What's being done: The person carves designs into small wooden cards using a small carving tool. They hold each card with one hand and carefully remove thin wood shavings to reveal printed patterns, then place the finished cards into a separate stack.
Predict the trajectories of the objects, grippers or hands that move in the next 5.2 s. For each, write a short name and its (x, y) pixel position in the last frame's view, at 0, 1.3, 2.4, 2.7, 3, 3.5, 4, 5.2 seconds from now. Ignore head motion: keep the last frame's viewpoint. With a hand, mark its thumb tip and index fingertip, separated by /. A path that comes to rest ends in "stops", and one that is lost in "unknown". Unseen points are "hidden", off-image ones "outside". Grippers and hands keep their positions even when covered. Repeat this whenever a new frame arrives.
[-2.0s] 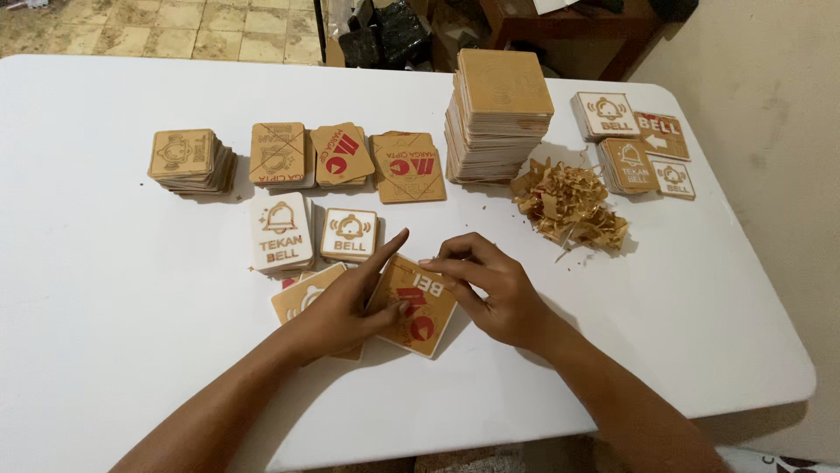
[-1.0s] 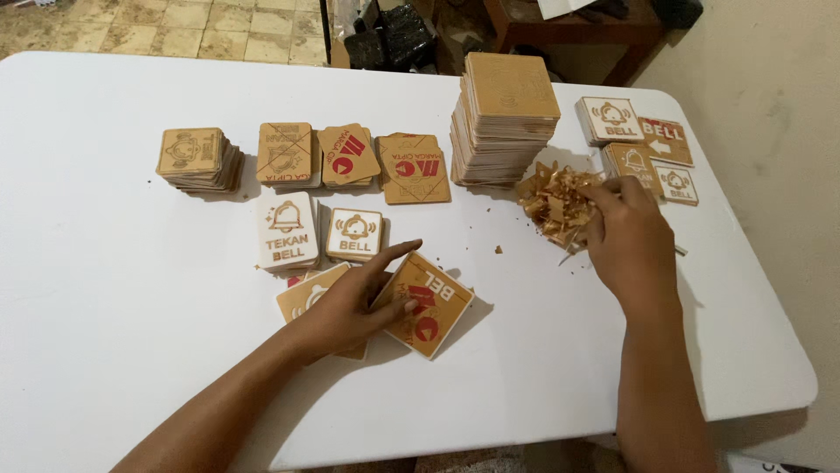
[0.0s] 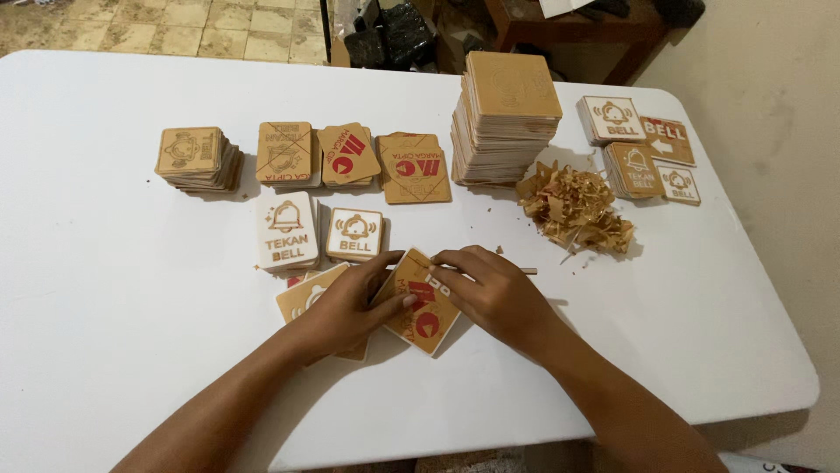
brown square BELL card with red logo: (420, 301) (418, 302) (418, 300) (416, 289) (415, 286) (405, 267) stops
thin metal carving tool: (486, 269) (480, 275) (499, 257) (617, 218) (624, 222) (492, 264) (488, 271) (480, 272)
left hand: (416, 306)/(421, 262) (414, 307)/(423, 268) (410, 303)/(419, 261) (406, 305)/(410, 246) (408, 306)/(408, 243) (406, 280)/(402, 252) (410, 274)/(403, 247) (418, 293)/(395, 252)
right hand: (449, 283)/(435, 275) (448, 281)/(433, 276) (469, 269)/(456, 251) (587, 200)/(574, 173) (597, 214)/(577, 174) (465, 281)/(447, 271) (457, 280)/(437, 273) (455, 286)/(431, 274)

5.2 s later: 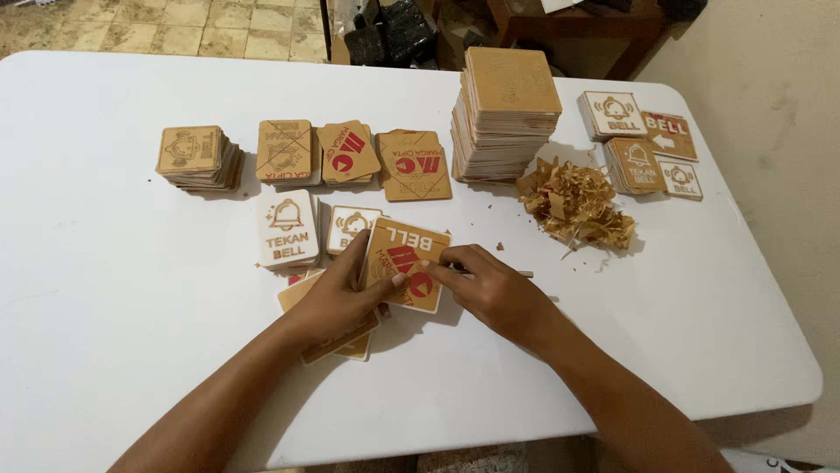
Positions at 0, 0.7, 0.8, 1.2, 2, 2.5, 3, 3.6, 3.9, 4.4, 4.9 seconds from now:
thin metal carving tool: (480, 269) (473, 275) (470, 274) (468, 279) (470, 291) (475, 291) (622, 213) (638, 204) (507, 255) (478, 280) (479, 281)
left hand: (419, 290)/(396, 249) (409, 288)/(403, 249) (407, 286)/(400, 248) (407, 270)/(392, 238) (404, 247)/(392, 226) (400, 262)/(402, 239) (397, 264)/(404, 251) (396, 260)/(399, 261) (394, 263)/(404, 252) (404, 269)/(412, 251) (398, 267)/(403, 252)
right hand: (456, 283)/(431, 271) (448, 288)/(426, 283) (448, 289)/(422, 285) (446, 295)/(416, 288) (446, 315)/(417, 313) (452, 303)/(420, 299) (594, 194)/(577, 171) (617, 193)/(603, 154) (484, 265)/(473, 251) (442, 292)/(423, 285) (441, 296)/(424, 288)

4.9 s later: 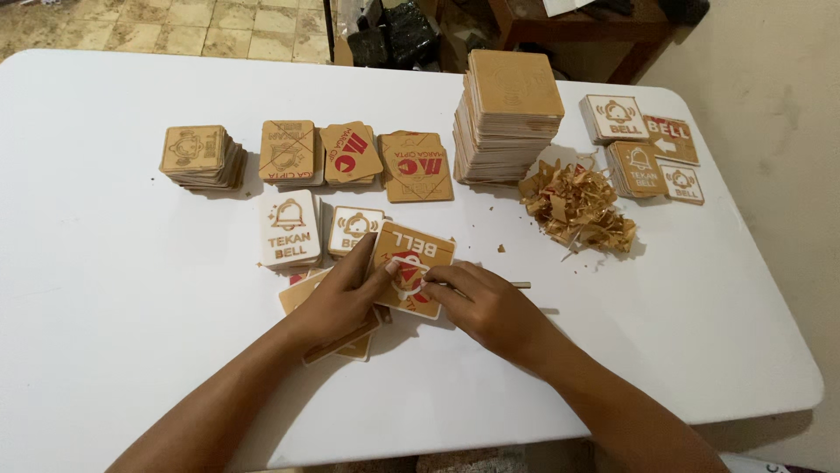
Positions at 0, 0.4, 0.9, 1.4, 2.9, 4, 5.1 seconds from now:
thin metal carving tool: (480, 282) (478, 285) (477, 286) (520, 247) (473, 278) (471, 285) (556, 253)
left hand: (400, 267)/(405, 253) (397, 268)/(402, 254) (397, 268)/(406, 252) (399, 270)/(404, 249) (400, 271)/(411, 256) (399, 265)/(412, 254) (407, 290)/(403, 259)
right hand: (442, 297)/(426, 289) (445, 300)/(427, 292) (444, 300)/(425, 293) (493, 252)/(479, 239) (439, 291)/(420, 280) (438, 295)/(416, 277) (535, 234)/(522, 215)

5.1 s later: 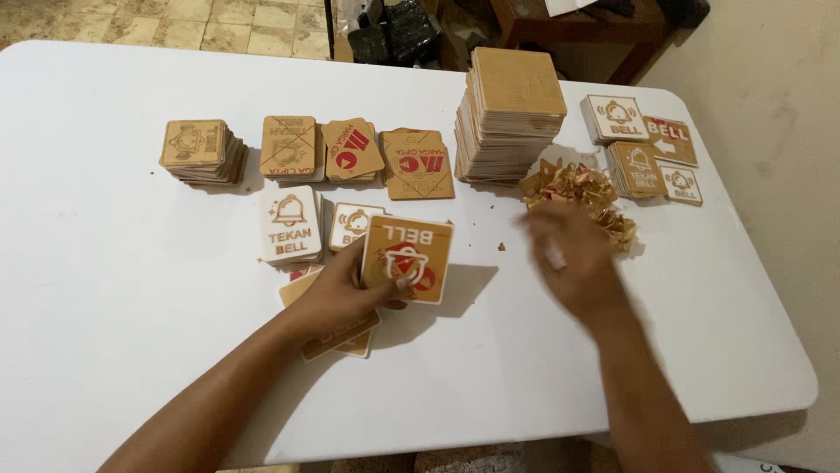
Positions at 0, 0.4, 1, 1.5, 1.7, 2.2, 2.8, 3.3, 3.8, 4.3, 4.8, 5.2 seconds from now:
brown square BELL card with red logo: (407, 259) (398, 256) (397, 256) (400, 258) (401, 262) (402, 261) (402, 262) (403, 263) (403, 264) (406, 265) (409, 264) (428, 277)
thin metal carving tool: (556, 252) (488, 271) (487, 275) (486, 276) (493, 271) (630, 227) (493, 270) (481, 275) (483, 278) (483, 280) (615, 223) (633, 232)
right hand: (536, 233)/(523, 214) (456, 282)/(441, 279) (456, 283)/(436, 276) (453, 285)/(434, 278) (464, 279)/(442, 269) (606, 216)/(588, 191) (468, 285)/(449, 275) (452, 290)/(436, 282) (455, 293)/(435, 285) (455, 296)/(433, 286) (587, 210)/(572, 190) (602, 203)/(594, 182)

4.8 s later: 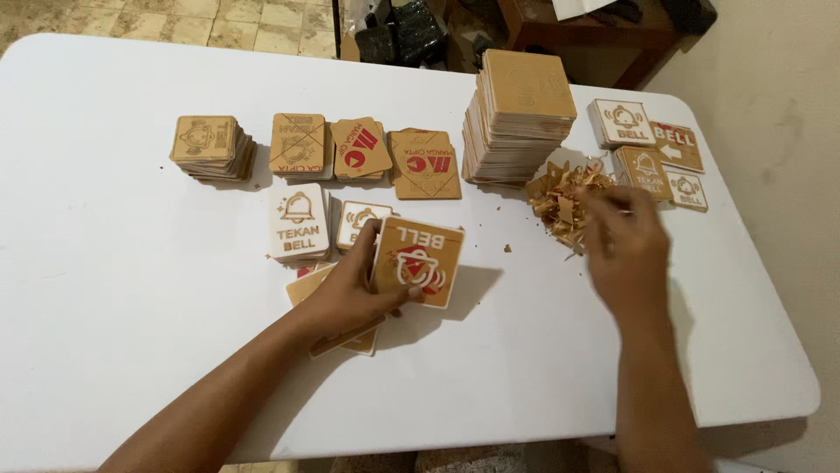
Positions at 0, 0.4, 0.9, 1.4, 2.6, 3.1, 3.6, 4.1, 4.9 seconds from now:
brown square BELL card with red logo: (417, 263) (436, 276) (432, 293) (432, 293) (432, 300) (431, 299) (425, 303) stops
thin metal carving tool: (623, 226) (642, 235) (497, 278) (494, 279) (489, 281) (517, 266) (640, 237) (542, 260) (634, 238)
left hand: (420, 295)/(408, 242) (421, 294)/(414, 242) (428, 285)/(431, 265) (424, 283)/(429, 264) (426, 291)/(431, 272) (423, 287)/(430, 268) (423, 282)/(433, 272) (421, 282)/(430, 270) (417, 281)/(427, 269)
right hand: (596, 213)/(581, 192) (611, 206)/(604, 185) (462, 288)/(444, 276) (463, 287)/(444, 276) (457, 291)/(440, 283) (488, 273)/(472, 265) (614, 207)/(615, 181) (517, 255)/(499, 241) (613, 210)/(604, 191)

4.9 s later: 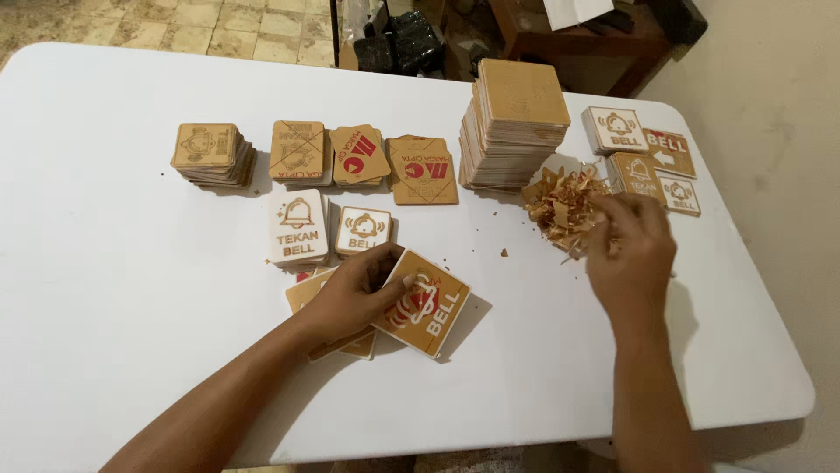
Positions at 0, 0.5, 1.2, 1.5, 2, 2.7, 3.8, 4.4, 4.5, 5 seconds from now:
brown square BELL card with red logo: (420, 304) (423, 304) (422, 301) (419, 302) (419, 304) (418, 307) (358, 309) (342, 325) (341, 326) (350, 330)
thin metal carving tool: (627, 242) (632, 241) (501, 275) (492, 278) (490, 280) (485, 286) (647, 232) (606, 242) (600, 244) (524, 261)
left hand: (415, 284)/(425, 273) (417, 285)/(426, 270) (421, 281)/(429, 269) (418, 281)/(427, 270) (418, 281)/(427, 269) (415, 291)/(427, 276) (379, 269)/(388, 259) (365, 292)/(381, 283) (363, 292)/(379, 281) (362, 264)/(376, 252)
right hand: (607, 215)/(598, 196) (610, 219)/(608, 177) (474, 288)/(458, 278) (460, 294)/(443, 282) (456, 296)/(441, 286) (458, 296)/(436, 288) (636, 206)/(627, 167) (579, 219)/(566, 189) (571, 221)/(555, 197) (482, 259)/(472, 237)

